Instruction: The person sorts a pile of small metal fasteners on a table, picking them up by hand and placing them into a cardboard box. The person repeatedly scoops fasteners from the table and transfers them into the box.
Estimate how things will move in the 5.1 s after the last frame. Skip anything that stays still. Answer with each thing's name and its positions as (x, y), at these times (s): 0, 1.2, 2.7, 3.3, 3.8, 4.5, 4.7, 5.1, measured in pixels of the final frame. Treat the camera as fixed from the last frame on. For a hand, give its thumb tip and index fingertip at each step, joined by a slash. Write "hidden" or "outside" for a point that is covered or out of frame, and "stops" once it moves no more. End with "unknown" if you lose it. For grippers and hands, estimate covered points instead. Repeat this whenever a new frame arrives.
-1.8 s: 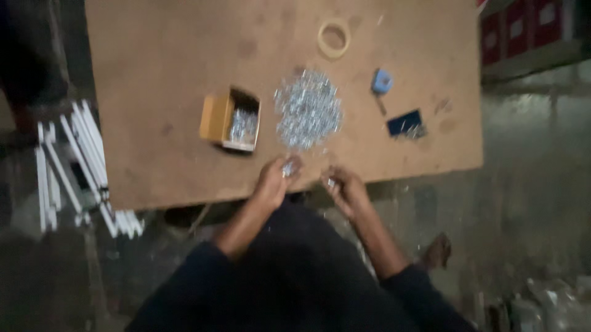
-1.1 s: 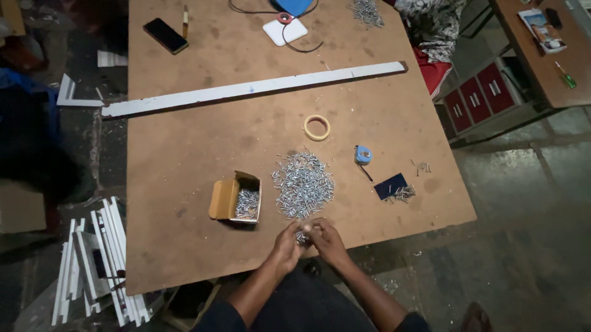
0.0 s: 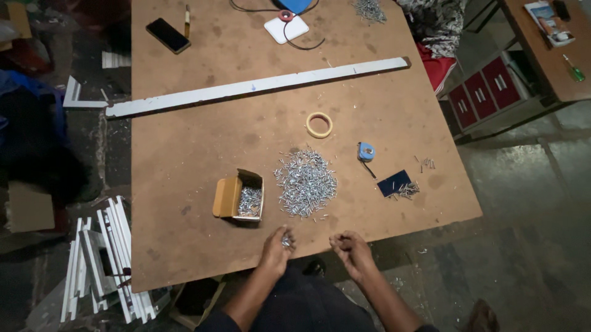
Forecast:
handful of small silver screws: (287, 241) (300, 233) (240, 207) (245, 198) hidden hidden hidden hidden
left hand: (285, 223)/(291, 226) (296, 219)/(305, 222) (241, 204)/(242, 200) (237, 187)/(242, 185) (242, 253)/(243, 245) (267, 314)/(262, 306) (267, 309)/(263, 300) (270, 303)/(266, 295)
right hand: (343, 239)/(341, 232) (306, 233)/(308, 215) (347, 248)/(343, 246) (497, 208)/(500, 208) (320, 211)/(317, 195) (295, 185)/(293, 182) (295, 185)/(293, 181) (300, 173)/(301, 171)

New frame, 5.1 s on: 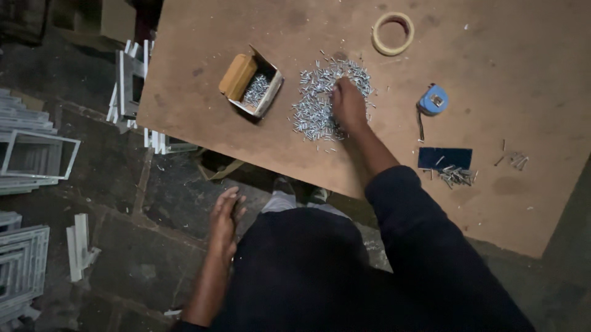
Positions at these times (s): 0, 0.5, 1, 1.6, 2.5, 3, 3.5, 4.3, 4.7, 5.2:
handful of small silver screws: hidden (373, 97) (334, 96) (367, 101) (344, 162) (308, 159) (320, 162) (301, 163) (302, 163) (303, 152)
left hand: (232, 197)/(236, 188) (243, 191)/(247, 185) (240, 196)/(242, 187) (255, 191)/(256, 181) (296, 155)/(303, 157) (286, 131)/(295, 135) (288, 130)/(298, 132) (284, 128)/(295, 126) (290, 127)/(300, 126) (302, 127)/(315, 135)
right hand: (335, 88)/(338, 87) (369, 99)/(373, 88) (330, 103)/(331, 97) (375, 87)/(369, 86) (346, 147)/(340, 147) (318, 145)/(306, 141) (328, 149)/(322, 144) (303, 155)/(303, 144) (309, 150)/(303, 145) (297, 149)/(297, 142)

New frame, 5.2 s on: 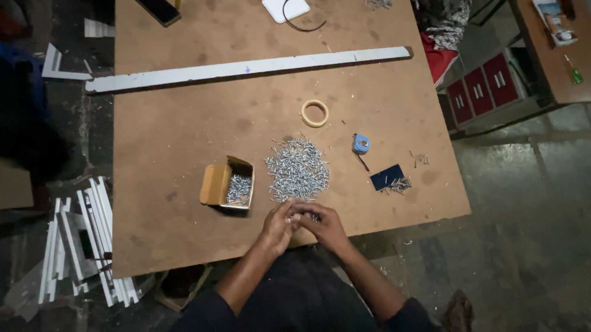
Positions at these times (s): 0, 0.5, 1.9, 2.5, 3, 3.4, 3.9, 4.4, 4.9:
handful of small silver screws: (307, 217) (328, 222) (320, 223) (294, 223) (292, 225) (293, 226) (298, 225) (299, 218) (328, 221)
left hand: (288, 200)/(300, 201) (286, 202)/(290, 190) (289, 202)/(305, 202) (288, 206)/(303, 206) (288, 209)/(302, 208) (291, 210)/(306, 210) (296, 210)/(309, 210) (297, 208)/(303, 200) (314, 207)/(327, 204)
right hand: (302, 216)/(297, 212) (328, 211)/(322, 207) (318, 207)/(310, 211) (307, 212)/(299, 214) (301, 219)/(296, 218) (308, 217)/(297, 217) (310, 220)/(311, 215) (338, 210)/(332, 206) (336, 214)/(332, 218)

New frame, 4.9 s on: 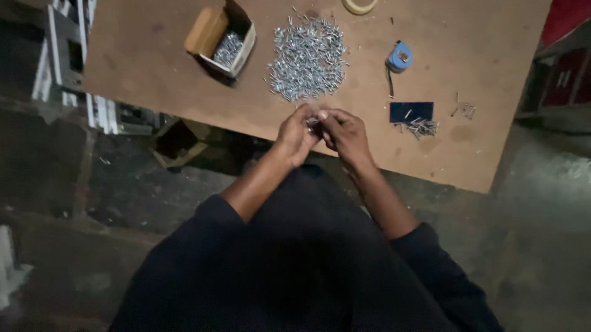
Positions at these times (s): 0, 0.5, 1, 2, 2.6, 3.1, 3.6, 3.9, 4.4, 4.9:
handful of small silver screws: (313, 124) (306, 130) (305, 121) (311, 121) (305, 128) (308, 132) (321, 132) (318, 135) (321, 135) (312, 135)
left hand: (307, 105)/(323, 108) (298, 111)/(311, 111) (302, 108)/(313, 106) (307, 107)/(320, 105) (301, 113)/(314, 114) (303, 118)/(315, 117) (312, 116)/(327, 118) (311, 119)/(324, 122) (313, 118)/(327, 120) (306, 121)/(320, 122)
right hand: (322, 114)/(316, 119) (323, 127)/(329, 130) (356, 122)/(351, 117) (363, 111)/(350, 105) (342, 127)/(335, 119) (348, 132)/(340, 119) (345, 126)/(331, 123) (344, 131)/(334, 123) (346, 125)/(333, 126) (345, 137)/(337, 129)

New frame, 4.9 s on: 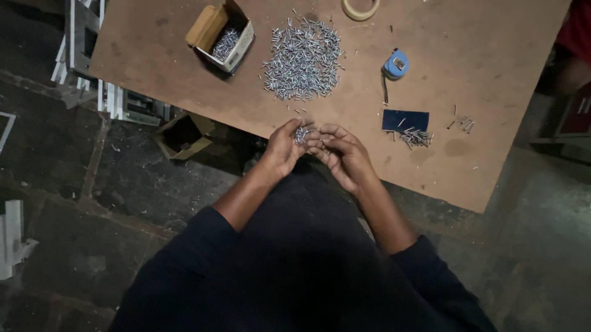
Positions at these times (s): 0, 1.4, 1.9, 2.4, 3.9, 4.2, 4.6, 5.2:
handful of small silver screws: (301, 135) (291, 139) (278, 117) (256, 102) hidden hidden hidden hidden
left hand: (296, 120)/(310, 123) (288, 125)/(297, 130) (275, 101)/(287, 103) (252, 83)/(263, 88) (259, 98)/(265, 95) (256, 111)/(263, 110) (282, 122)/(283, 110) (302, 70)/(301, 36)
right hand: (328, 137)/(321, 129) (337, 137)/(339, 123) (290, 112)/(284, 89) (255, 104)/(246, 83) (206, 83)/(211, 50) (177, 112)/(176, 82) (230, 131)/(247, 113) (305, 197)/(315, 197)

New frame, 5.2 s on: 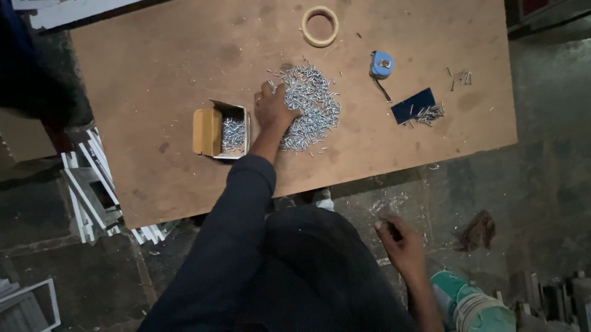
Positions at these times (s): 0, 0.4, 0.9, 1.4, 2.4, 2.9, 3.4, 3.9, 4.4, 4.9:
handful of small silver screws: (276, 90) (281, 102) (284, 105) (344, 132) (362, 159) (358, 162) (384, 171) (353, 172) (340, 178) (292, 178)
left hand: (300, 113)/(283, 85) (287, 102)/(288, 95) (280, 94)/(286, 91) (347, 129)/(351, 121) (374, 171)/(375, 152) (357, 166)/(357, 155) (304, 158)/(315, 147) (310, 148)/(328, 144) (281, 155)/(287, 149) (282, 160)/(299, 161)
right hand: (377, 225)/(381, 218) (374, 211)/(378, 202) (384, 164)/(372, 164) (353, 114)/(340, 116) (350, 137)/(345, 141) (357, 143)/(349, 150) (382, 155)/(371, 156) (348, 160)/(337, 156) (337, 164)/(326, 165) (297, 180)/(288, 173)

